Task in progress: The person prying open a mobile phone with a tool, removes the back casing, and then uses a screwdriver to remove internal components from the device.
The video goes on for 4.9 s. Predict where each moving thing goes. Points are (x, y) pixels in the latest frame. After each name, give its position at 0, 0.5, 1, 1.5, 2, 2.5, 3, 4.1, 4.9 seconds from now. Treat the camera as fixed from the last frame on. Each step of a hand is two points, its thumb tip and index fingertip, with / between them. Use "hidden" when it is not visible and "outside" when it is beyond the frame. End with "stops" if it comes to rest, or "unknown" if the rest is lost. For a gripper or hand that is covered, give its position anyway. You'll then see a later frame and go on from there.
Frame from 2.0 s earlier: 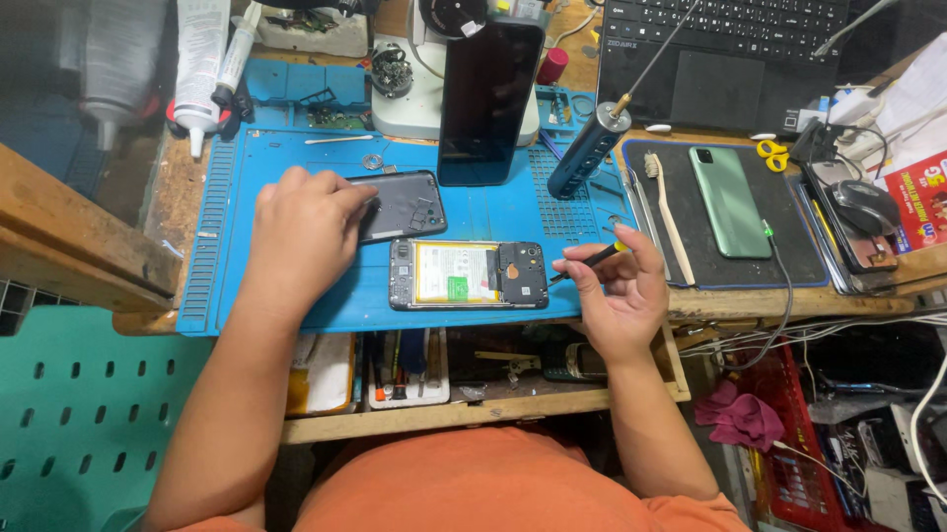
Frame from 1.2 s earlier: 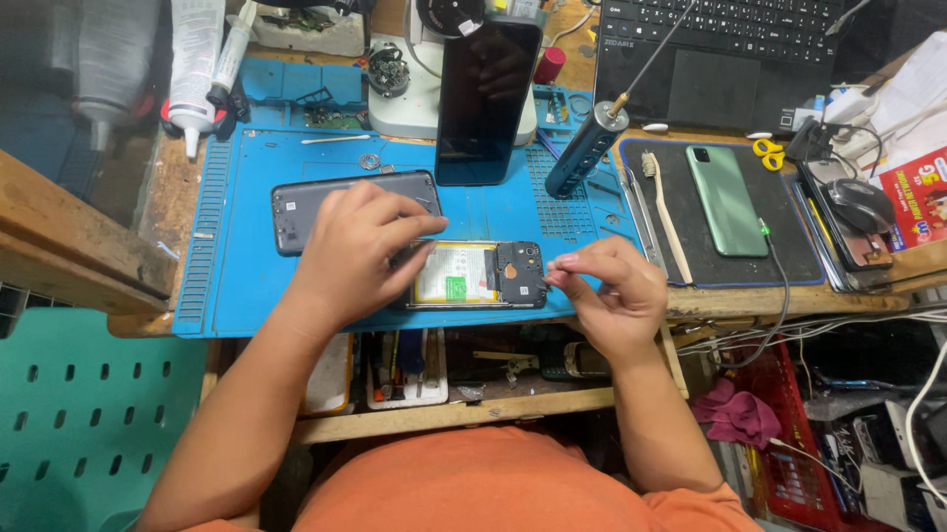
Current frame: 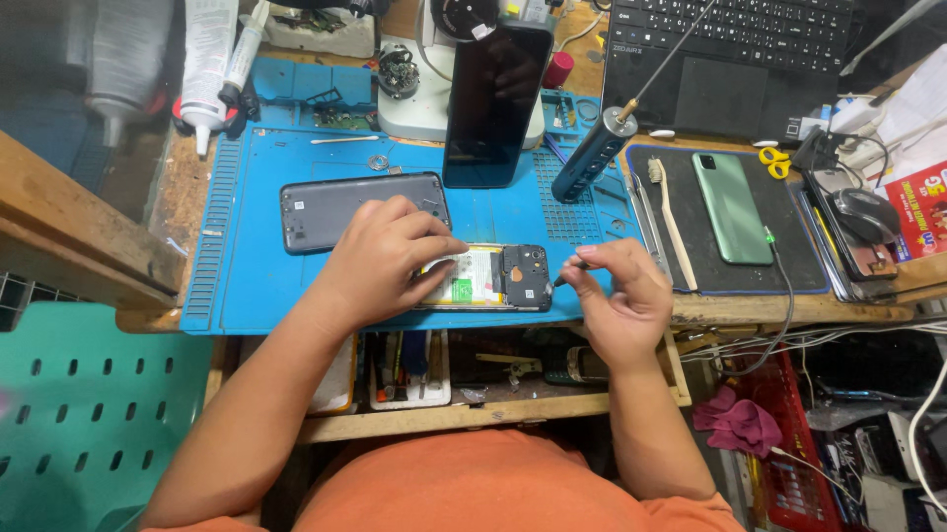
black screwdriver with yellow cap: (571, 267) (575, 267) (579, 267) (593, 262) (584, 274) (623, 254) (612, 239) (627, 237) (624, 234)
left hand: (446, 269)/(458, 253) (455, 279)/(455, 198) (466, 296)/(460, 251) (472, 297)/(470, 255) (503, 302)/(500, 289) (393, 202)/(390, 168) (418, 220)/(421, 203) (389, 184)/(372, 136) (389, 187)/(384, 159)
right hand: (561, 266)/(576, 246) (578, 261)/(596, 227) (553, 283)/(588, 242) (576, 266)/(612, 234) (565, 290)/(632, 251) (603, 258)/(660, 227) (601, 245)/(647, 209) (615, 238)/(671, 204) (614, 233)/(670, 199)

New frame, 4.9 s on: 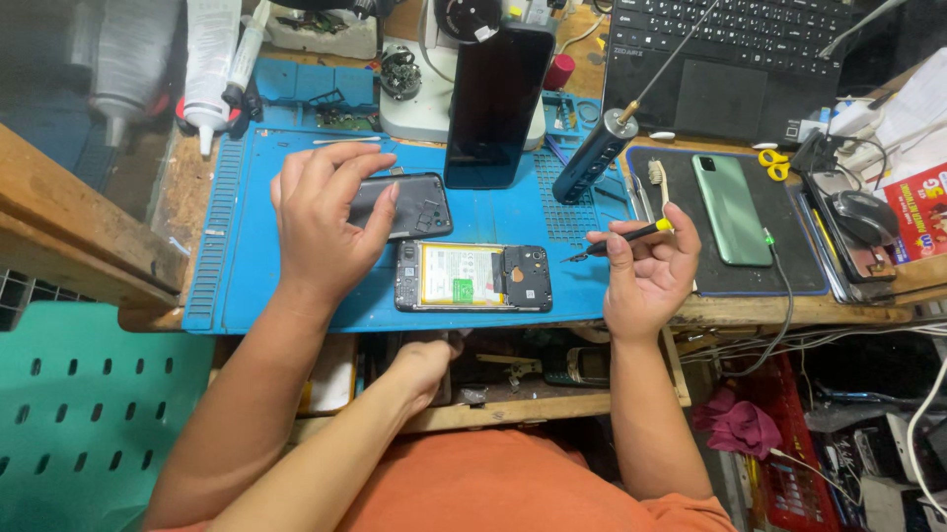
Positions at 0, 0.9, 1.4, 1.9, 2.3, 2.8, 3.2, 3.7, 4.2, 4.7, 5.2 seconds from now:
black screwdriver with yellow cap: (624, 238) (554, 293) (522, 291) (509, 294) (508, 292) (541, 292) (573, 296) (637, 262) (600, 265) (594, 261) (648, 269)
black plastic motherboard cover: (527, 278) (521, 278) (511, 278) (524, 281) (536, 283) (551, 285) (564, 274) (579, 259) (579, 259) (579, 259) hidden
left hand: (393, 191)/(389, 164) (448, 302)/(453, 272) (449, 313)/(454, 276) (448, 312)/(453, 274) (447, 314)/(452, 276) (449, 314)/(454, 277) (451, 315)/(456, 278) (452, 327)/(464, 258) (449, 329)/(465, 247) (450, 329)/(462, 248) (449, 331)/(460, 255)
right hand: (614, 237)/(669, 204) (554, 298)/(523, 283) (534, 297)/(505, 287) (488, 320)/(504, 292) (490, 318)/(507, 293) (519, 306)/(525, 288) (552, 298)/(559, 285) (616, 269)/(616, 229) (583, 288)/(585, 240) (565, 263)/(576, 236) (529, 273)/(514, 267)

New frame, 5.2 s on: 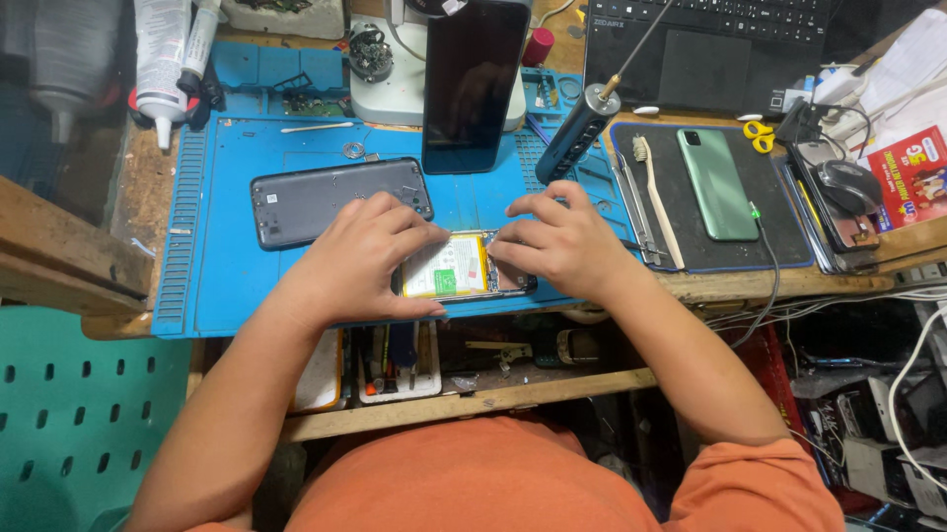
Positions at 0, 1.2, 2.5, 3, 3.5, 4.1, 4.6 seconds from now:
right hand: (513, 254)/(497, 249) (507, 263)/(494, 247) (518, 272)/(495, 259) (509, 270)/(493, 258) (527, 263)/(511, 254) (516, 291)/(504, 272) (493, 308)/(504, 271)

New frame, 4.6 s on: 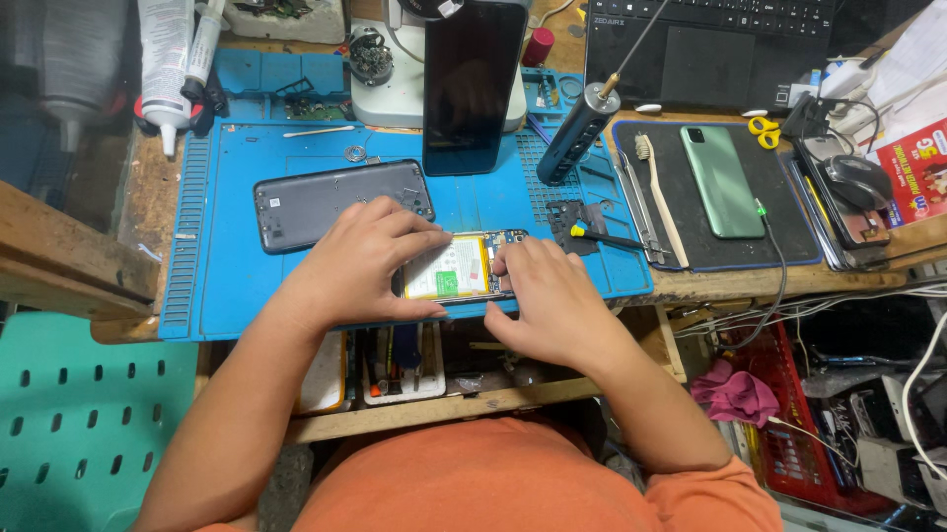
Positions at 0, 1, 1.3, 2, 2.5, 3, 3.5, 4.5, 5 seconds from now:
black screwdriver with yellow cap: (610, 239) (610, 239) (610, 239) (605, 255) (618, 257) (602, 257) (597, 246) (589, 241) (590, 241)
left hand: (435, 318)/(446, 242) (454, 312)/(486, 250) (479, 323)/(499, 272) (473, 325)/(498, 297) (475, 326)/(502, 295) (475, 326)/(502, 294) (475, 327)/(502, 294) (519, 305)/(522, 244) (532, 309)/(537, 238)
right hand: (494, 309)/(505, 271) (507, 340)/(502, 332) (602, 263)/(600, 251) (601, 262)/(591, 244) (622, 256)/(647, 246) (610, 252)/(630, 240) (610, 237)/(628, 226) (595, 219)/(609, 207) (596, 218)/(607, 215)

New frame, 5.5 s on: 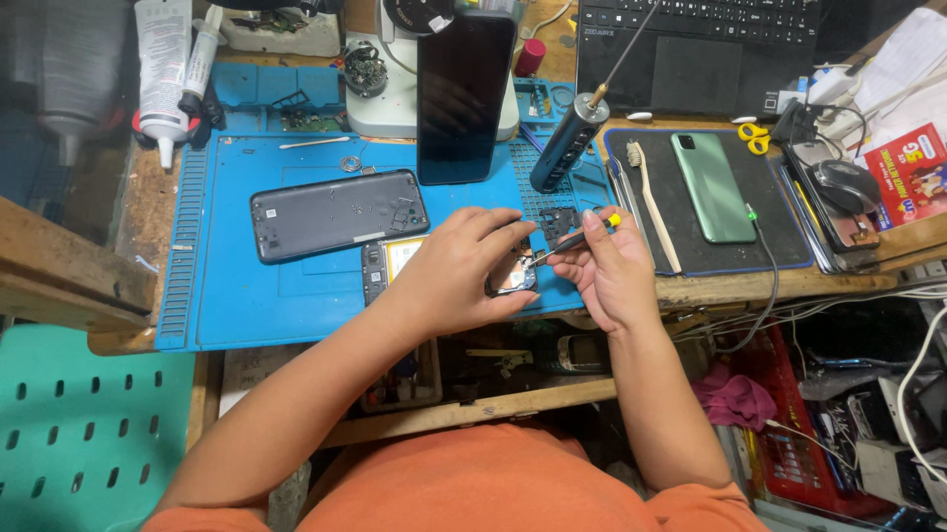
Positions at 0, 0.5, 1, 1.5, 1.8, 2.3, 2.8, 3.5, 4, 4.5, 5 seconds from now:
curved metal tweezers: (623, 186) (623, 186) (623, 186) (623, 186) (625, 187) (657, 156) (583, 286) (539, 296) (523, 296) (525, 295) (591, 303)
left hand: (530, 302)/(532, 224) (531, 298)/(531, 205) (524, 298)/(507, 175) (524, 299)/(508, 171) (524, 300)/(508, 171) (523, 300)/(508, 169) (525, 300)/(505, 168) (526, 305)/(504, 170) (491, 301)/(482, 191) (489, 301)/(480, 194) (492, 299)/(493, 221)
right hand: (594, 215)/(594, 215) (599, 220)/(604, 223) (605, 246)/(617, 250) (597, 258)/(608, 234) (632, 209)/(644, 185) (658, 183)/(666, 153) (591, 291)/(577, 273) (545, 304)/(535, 283) (543, 304)/(525, 286) (547, 308)/(521, 287) (573, 311)/(579, 286)

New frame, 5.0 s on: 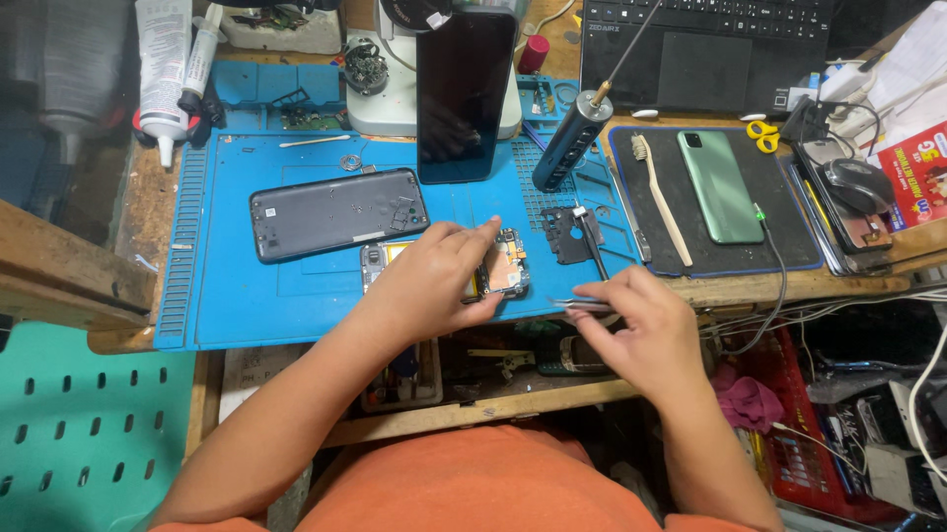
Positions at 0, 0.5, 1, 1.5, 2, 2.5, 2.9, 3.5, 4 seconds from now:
phone motherboard: (505, 262) (509, 257) (502, 255) (495, 247) (464, 272) (445, 243) (441, 236) (438, 231) (450, 248)
curved metal tweezers: (589, 304) (546, 267) (538, 273) (535, 288) (525, 295) (512, 288) (541, 276) (622, 186) (624, 217)
left hand: (494, 300)/(495, 222) (498, 302)/(493, 201) (469, 317)/(461, 202) (449, 310)/(443, 214) (442, 285)/(453, 261) (436, 272)/(422, 262) (429, 266)/(419, 254) (430, 259)/(420, 245) (433, 269)/(430, 252)
right hand: (575, 312)/(581, 287) (513, 273)/(528, 273) (511, 270)/(525, 276) (509, 268)/(524, 273) (494, 281)/(499, 274) (499, 288)/(507, 239) (519, 276)/(526, 233) (632, 207)/(638, 193) (477, 273)/(470, 224)

